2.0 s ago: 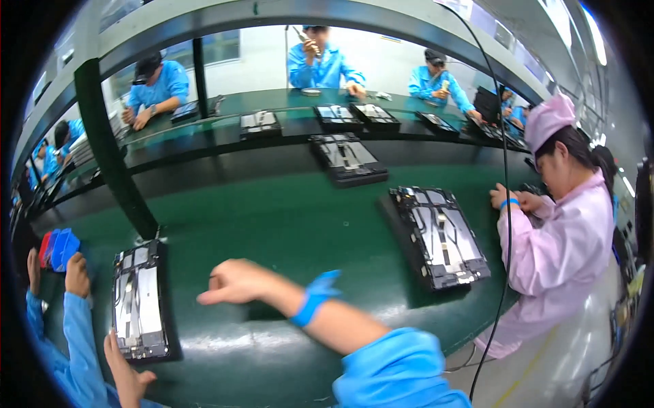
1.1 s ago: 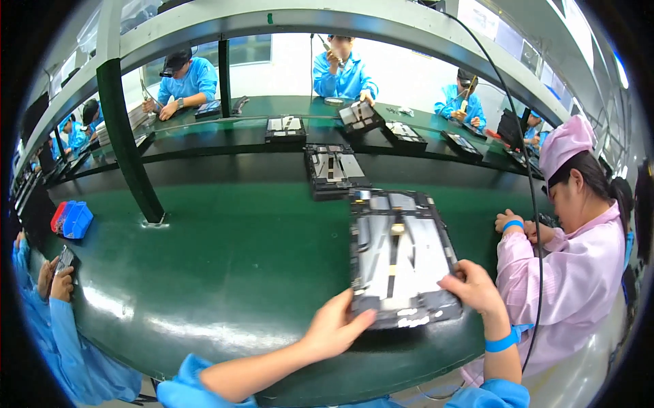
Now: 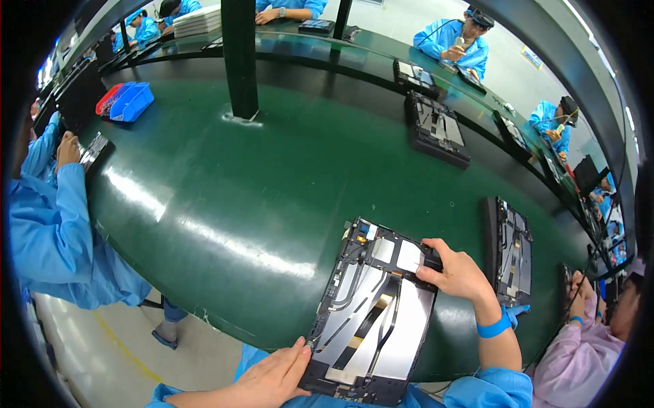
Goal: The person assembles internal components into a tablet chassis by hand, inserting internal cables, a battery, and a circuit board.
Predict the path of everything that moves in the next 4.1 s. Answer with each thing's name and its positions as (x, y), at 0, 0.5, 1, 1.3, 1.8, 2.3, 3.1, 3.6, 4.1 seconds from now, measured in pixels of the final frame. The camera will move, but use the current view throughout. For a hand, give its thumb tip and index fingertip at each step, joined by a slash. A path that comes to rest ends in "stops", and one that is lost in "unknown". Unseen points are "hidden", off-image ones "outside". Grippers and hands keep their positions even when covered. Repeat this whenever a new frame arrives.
open tablet chassis with silver plate: (373, 311) (363, 320) (350, 304) (350, 303) (340, 299) (338, 289) (337, 284) stops
thin black pry stick: hidden hidden hidden (382, 240) (370, 251) (362, 247) (356, 246) (361, 234) (359, 236)
left hand: (307, 397)/(302, 350) (327, 405)/(329, 364) (368, 356)/(374, 347) (334, 268)/(330, 260) (326, 263)/(317, 259) (317, 263)/(311, 254) stops
right hand: (414, 274)/(427, 244) (367, 294)/(366, 285) (313, 280)/(310, 273) (374, 251)/(376, 237) (361, 253)/(367, 245) (354, 250)/(357, 241) (352, 249)/(353, 239) (347, 248)/(361, 246) (347, 249)/(364, 250)

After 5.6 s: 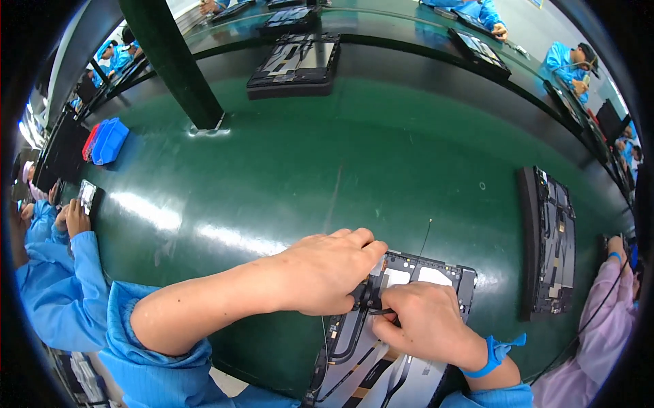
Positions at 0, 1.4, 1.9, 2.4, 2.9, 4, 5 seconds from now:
thin black pry stick: (382, 312) (443, 284) (451, 276) (448, 282) (454, 297) (467, 305) (473, 275)
left hand: (340, 296)/(372, 248) (358, 286)/(393, 241) (414, 348)/(377, 320) (407, 340)/(364, 301) (430, 347)/(428, 307) (424, 354)/(439, 322) (440, 347)/(447, 300)
right hand: (383, 320)/(395, 318) (426, 297)/(440, 292) (444, 287)/(454, 285) (440, 296)/(451, 294) (444, 309)/(458, 307) (455, 316)/(468, 317) (459, 308)/(468, 297)

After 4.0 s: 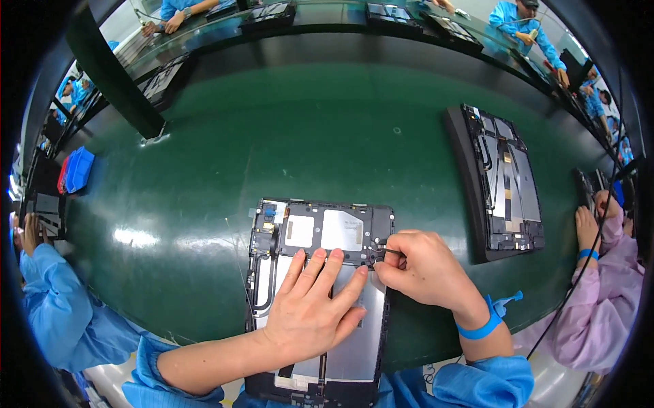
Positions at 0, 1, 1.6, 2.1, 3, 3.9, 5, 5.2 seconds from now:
thin black pry stick: (393, 252) (395, 219) (425, 244) (392, 212) (390, 259) (388, 262) (381, 261) hidden
left hand: (358, 313)/(362, 273) (374, 304)/(368, 249) (374, 320)/(370, 257) (374, 321)/(366, 259) (375, 323)/(364, 255) unknown
right hand: (381, 266)/(400, 266) (386, 257)/(397, 245) (401, 269)/(412, 262) (377, 232)/(391, 228) (396, 266)/(403, 258) (389, 270)/(401, 269) (390, 263)/(403, 264) (385, 267)/(391, 272)

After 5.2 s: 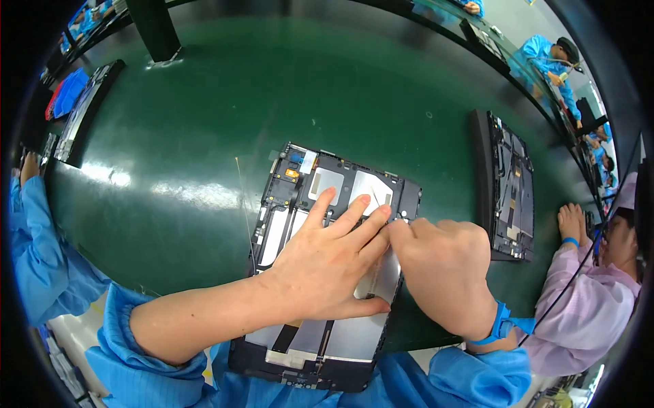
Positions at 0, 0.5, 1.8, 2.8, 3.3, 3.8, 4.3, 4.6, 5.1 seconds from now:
open tablet chassis with silver plate: (327, 265) (328, 271) (321, 288) (317, 284) (320, 283) (321, 281) (326, 278) (321, 280) (317, 278)
thin black pry stick: hidden hidden (280, 262) (283, 253) (280, 234) (273, 236) (273, 236) (279, 235) (274, 229)
left hand: (385, 301)/(382, 229) (380, 302)/(382, 226) (226, 340)/(212, 320) (276, 346)/(262, 311) (274, 348)/(262, 315) (291, 343)/(264, 281) (295, 346)/(265, 277) (294, 341)/(264, 274) (292, 340)/(265, 276)
right hand: (406, 242)/(415, 249) (425, 236)/(436, 235) (285, 277)/(272, 264) (282, 272)/(284, 259) (281, 264)/(296, 247) (277, 262)/(293, 247) (278, 259)/(291, 246) (280, 253)/(285, 240) (281, 254)/(289, 245)

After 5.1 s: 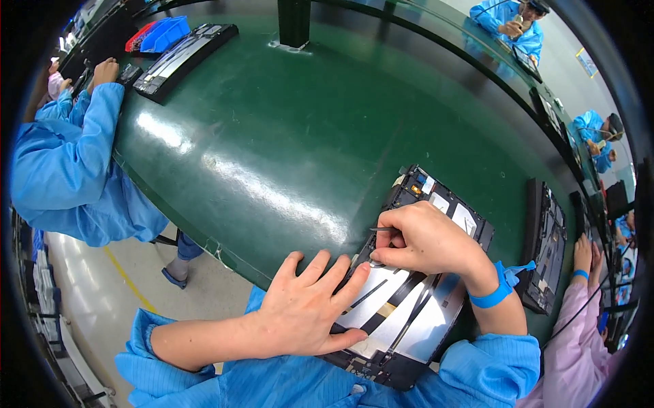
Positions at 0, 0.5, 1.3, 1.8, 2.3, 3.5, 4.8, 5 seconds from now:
open tablet chassis with silver plate: (407, 279) (419, 242) (454, 211) (472, 229) (448, 226) (395, 236) (454, 252) (460, 249)
thin black pry stick: (381, 230) (422, 214) (407, 190) (404, 190) hidden hidden (416, 186) (414, 186)
left hand: (361, 333)/(359, 268) (359, 340)/(359, 273) (391, 223)/(375, 209) (386, 221)/(374, 208) (392, 219)/(380, 207) (396, 216)/(380, 207) (379, 237)/(393, 211) (370, 238)/(389, 215)
right hand: (382, 252)/(387, 247) (407, 227)/(416, 219) (401, 212)/(408, 209) (399, 208)/(405, 209) (412, 249)/(418, 236) (412, 215)/(418, 206) (406, 204)/(414, 198) (407, 207)/(415, 200)

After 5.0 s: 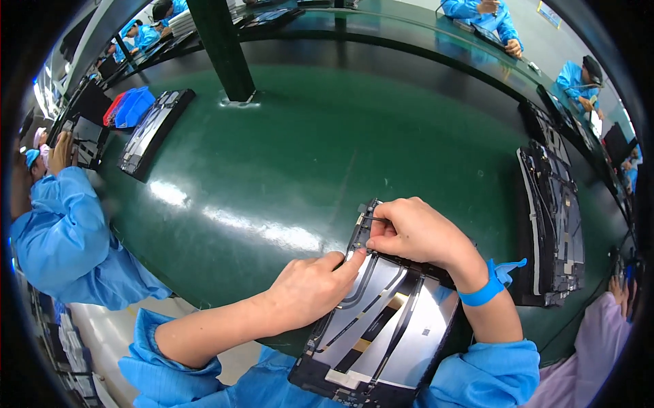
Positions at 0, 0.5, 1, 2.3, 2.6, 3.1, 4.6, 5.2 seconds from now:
open tablet chassis with silver plate: (382, 308) (382, 302) (218, 184) (98, 157) stops
open tablet chassis with silver plate: (555, 219) (555, 219) (555, 219) (556, 218) (431, 275) (380, 294) (384, 309) (386, 300)
thin black pry stick: (377, 219) hidden hidden hidden hidden hidden (404, 236) (395, 246)
left hand: (343, 279)/(357, 254) (330, 389)/(320, 319) (208, 258)/(183, 208) (539, 274)/(519, 248) (337, 357)/(333, 320) (314, 387)/(305, 349) (360, 258)/(353, 249) (355, 274)/(346, 255)
right hand: (372, 243)/(382, 233) (463, 284)/(476, 277) (253, 197)/(281, 197) (573, 257)/(571, 263) (448, 345)/(468, 321) (427, 223)/(443, 200) (395, 248)/(397, 236) (389, 248)/(392, 239)

